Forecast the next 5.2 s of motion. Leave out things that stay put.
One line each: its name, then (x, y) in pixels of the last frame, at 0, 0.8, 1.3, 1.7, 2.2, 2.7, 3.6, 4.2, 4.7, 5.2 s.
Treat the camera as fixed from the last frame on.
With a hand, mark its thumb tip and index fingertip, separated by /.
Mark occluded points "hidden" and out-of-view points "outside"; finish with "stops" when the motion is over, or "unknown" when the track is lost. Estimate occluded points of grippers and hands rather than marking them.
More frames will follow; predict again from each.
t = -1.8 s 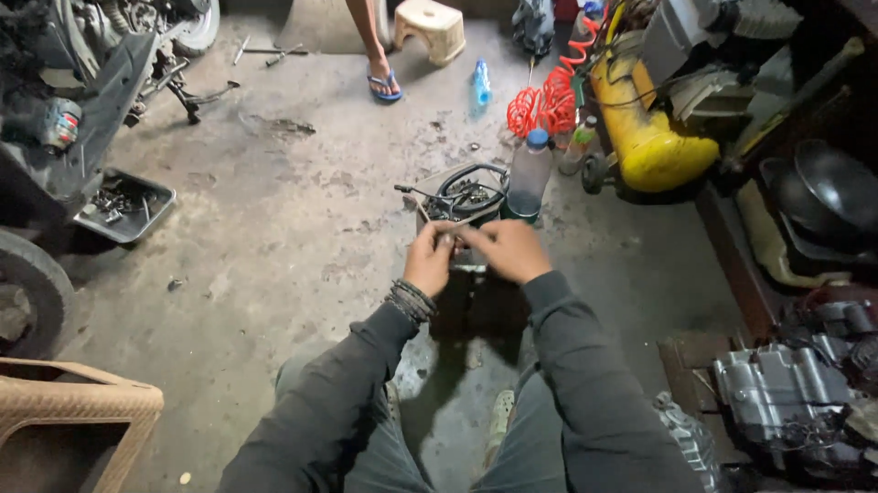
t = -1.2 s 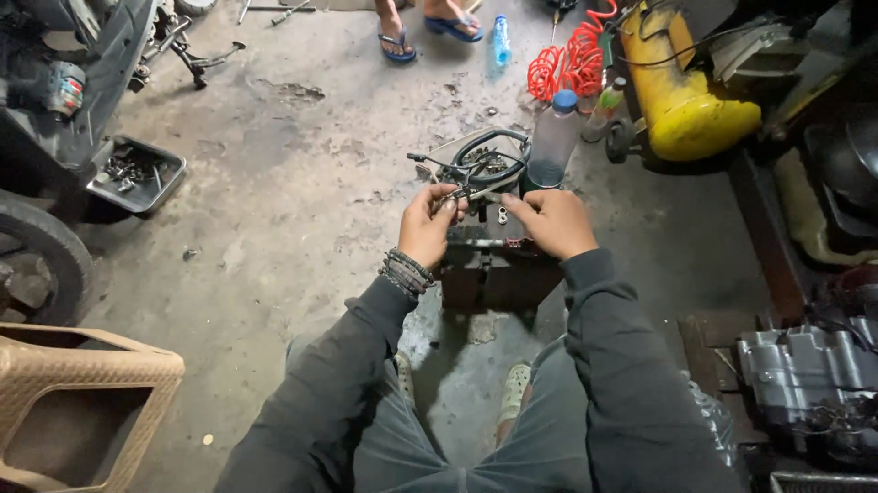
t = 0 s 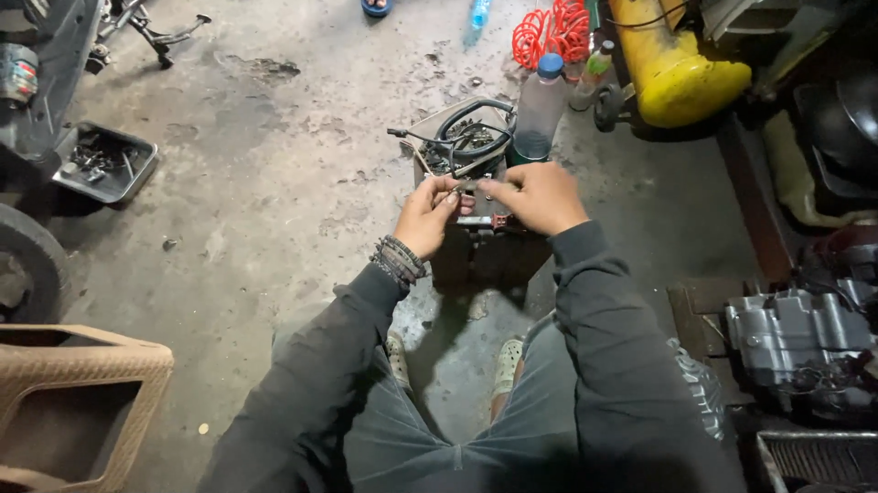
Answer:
small dark cleaning brush: (481, 186) (483, 189) (491, 176) (532, 156) (499, 179) (514, 156) (515, 160) (502, 164) (521, 162) (519, 163)
left hand: (455, 194)/(459, 182) (456, 189)/(465, 177) (449, 191)/(458, 182) (444, 188)/(453, 180) (474, 208)/(468, 177) (473, 192)/(468, 173) stops
right hand: (485, 184)/(515, 203) (486, 189)/(510, 208) (495, 173)/(513, 198) (521, 166)/(531, 170) (488, 188)/(482, 189) (495, 172)/(497, 179) (493, 176)/(493, 182) (486, 177)/(485, 190) stops

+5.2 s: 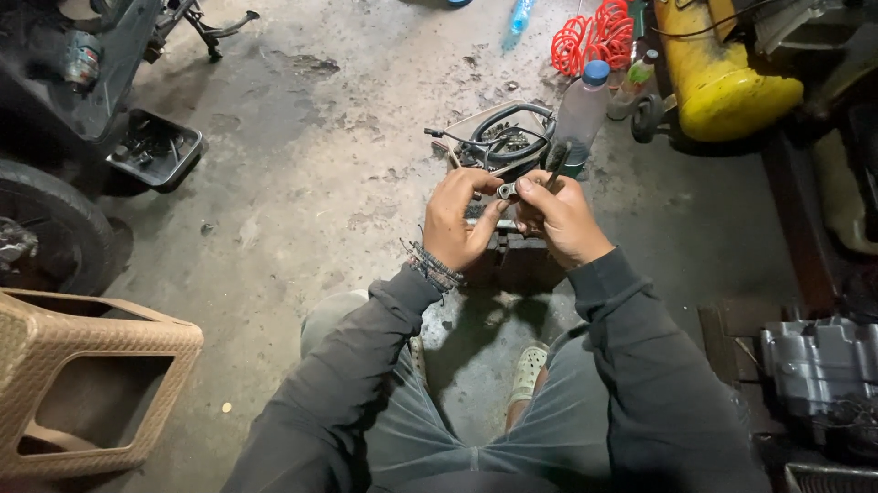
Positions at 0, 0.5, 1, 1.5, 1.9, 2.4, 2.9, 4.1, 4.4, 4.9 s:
small dark cleaning brush: (554, 168) (557, 169) (555, 169) (545, 175) (539, 178) (541, 179) (554, 170) stops
left hand: (507, 197)/(503, 184) (506, 198)/(504, 184) (507, 198)/(505, 184) (504, 195)/(501, 186) (498, 193)/(499, 196) (503, 202)/(502, 184) (512, 199)/(519, 177) (511, 207)/(514, 191) (509, 209)/(511, 191) (506, 196)/(503, 188)
right hand: (518, 182)/(516, 195) (519, 181)/(519, 194) (520, 182)/(518, 194) (519, 177)/(518, 205) (517, 180)/(518, 214) (519, 178)/(527, 216) (522, 174)/(530, 216) (520, 179)/(540, 223) (516, 180)/(541, 225) (522, 174)/(532, 216)

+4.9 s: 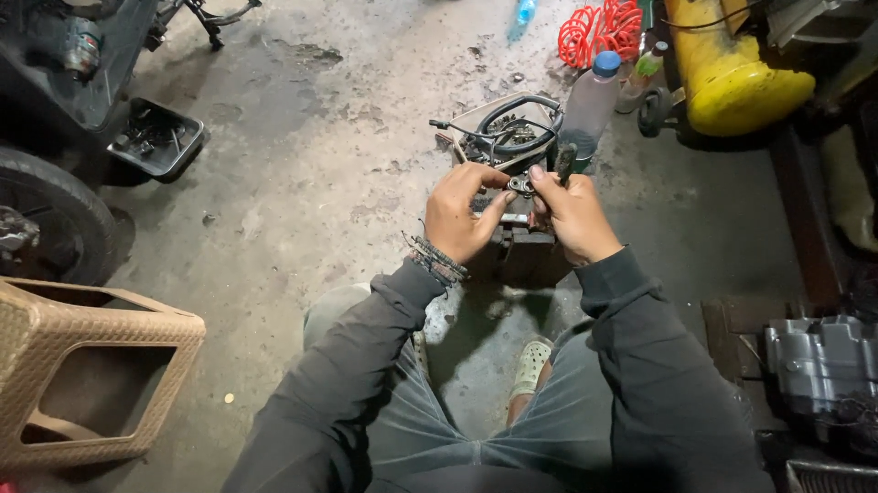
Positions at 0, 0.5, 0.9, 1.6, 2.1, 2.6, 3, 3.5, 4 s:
small metal rocker arm: (520, 185) (519, 190) (517, 188) (524, 191) (519, 187) (528, 177) (501, 172) (482, 180) (479, 196)
small dark cleaning brush: (564, 168) (556, 170) (559, 164) (569, 161) (562, 165) (558, 158) (538, 177) (526, 181) (510, 203)
left hand: (513, 189)/(510, 180) (519, 197)/(522, 178) (520, 197)/(512, 182) (525, 205)/(518, 188) (522, 196)/(510, 184) (523, 196)/(519, 174) (497, 178)/(504, 165) (477, 176)/(494, 181) (462, 159)/(490, 203)
right hand: (529, 166)/(538, 210) (531, 167)/(534, 210) (531, 169)/(535, 189) (542, 165)/(543, 181) (534, 169)/(534, 188) (547, 165)/(538, 193) (513, 178)/(510, 213) (534, 172)/(522, 198) (506, 199)/(535, 203)

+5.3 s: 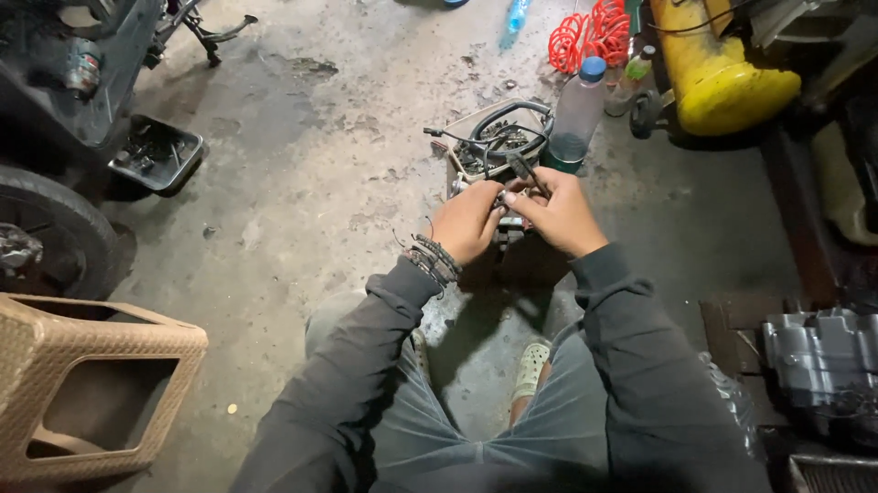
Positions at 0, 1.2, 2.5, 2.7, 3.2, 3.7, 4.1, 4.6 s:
small metal rocker arm: (501, 199) (491, 194) (493, 181) (502, 186) (510, 198) (507, 199) (506, 199) (500, 193)
small dark cleaning brush: (530, 177) (509, 219) (529, 205) (552, 169) (547, 177) (549, 175) (547, 172) (532, 195)
left hand: (502, 209)/(504, 188) (480, 176)/(485, 179) (470, 171)/(483, 179) (479, 178)/(488, 179) (491, 191)/(503, 190) (490, 191)/(502, 188) (493, 194)/(503, 189) (486, 188)/(490, 186)
right hand: (506, 199)/(510, 191) (498, 210)/(500, 194) (504, 195)/(516, 178) (532, 179)/(518, 190) (524, 196)/(523, 202) (520, 196)/(516, 198) (517, 198)/(516, 199) (514, 208)/(515, 188)

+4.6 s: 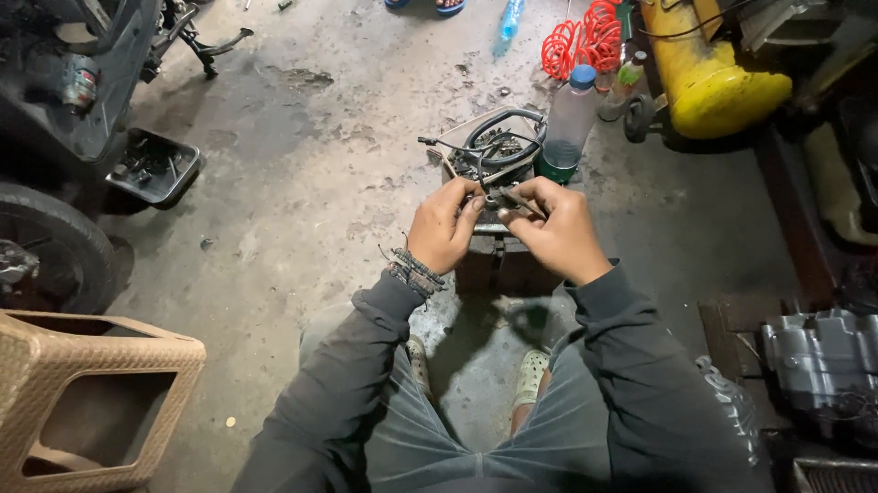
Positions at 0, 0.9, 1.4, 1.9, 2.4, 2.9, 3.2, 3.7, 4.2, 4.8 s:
small metal rocker arm: (492, 203) (502, 200) (502, 201) (501, 203) (501, 203) (495, 196) (495, 199) (490, 194) (490, 193) (481, 188)
small dark cleaning brush: (525, 204) (533, 195) (528, 197) (529, 203) (523, 201) (531, 185) (527, 199) (543, 185) (516, 201) (524, 187)
left hand: (479, 199)/(483, 196) (487, 204)/(489, 197) (487, 205)/(491, 197) (489, 208)/(489, 200) (486, 206)/(490, 200) (480, 199)/(482, 191) (486, 203)/(488, 192) (474, 196)/(481, 190) (471, 195)/(480, 190) (460, 189)/(467, 182)
right hand: (508, 217)/(508, 198) (509, 212)/(513, 197) (509, 213)/(514, 195) (510, 210)/(515, 195) (515, 214)/(514, 199) (531, 182)/(549, 209) (535, 187)/(547, 216) (550, 181)/(563, 195) (520, 197)/(532, 203) (526, 186)/(544, 194)

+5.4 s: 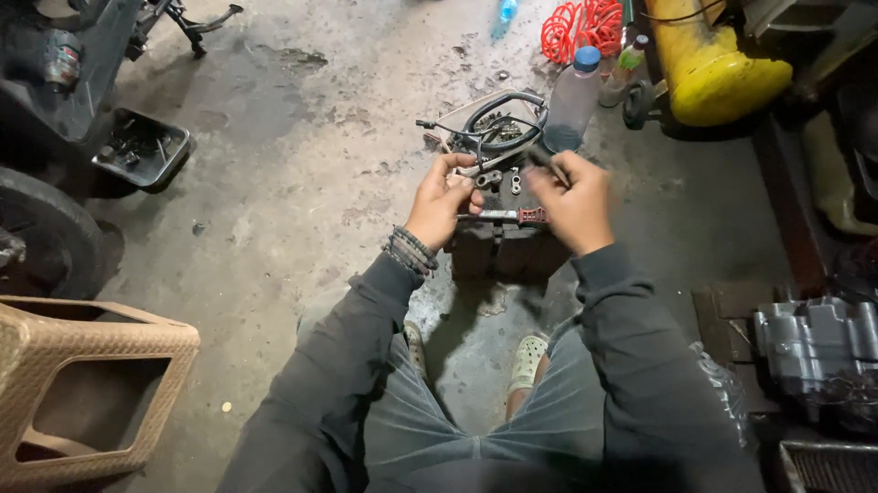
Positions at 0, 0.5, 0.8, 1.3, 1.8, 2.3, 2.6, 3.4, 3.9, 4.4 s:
small metal rocker arm: (484, 178) (497, 196) (481, 186) (481, 177) (483, 173) (477, 166) (483, 176) (495, 187) (487, 173) (485, 185)
small dark cleaning brush: (551, 166) (530, 170) (505, 192) (506, 176) (537, 153) (535, 152) (515, 168) (513, 180) (523, 168) (503, 188)
left hand: (469, 181)/(471, 162) (496, 205)/(491, 207) (483, 195)/(477, 202) (477, 187)/(473, 195) (475, 183)/(478, 192) (469, 179)/(475, 199) (478, 187)/(481, 206) (494, 195)/(492, 203) (479, 190)/(479, 191) (487, 192)/(488, 197)
right hand: (528, 173)/(541, 183) (509, 177)/(518, 183) (500, 194)/(530, 205) (510, 177)/(531, 209) (542, 155)/(555, 187) (544, 156)/(554, 185) (519, 171)/(533, 187) (507, 187)/(506, 178) (534, 169)/(530, 165) (515, 188)/(521, 204)

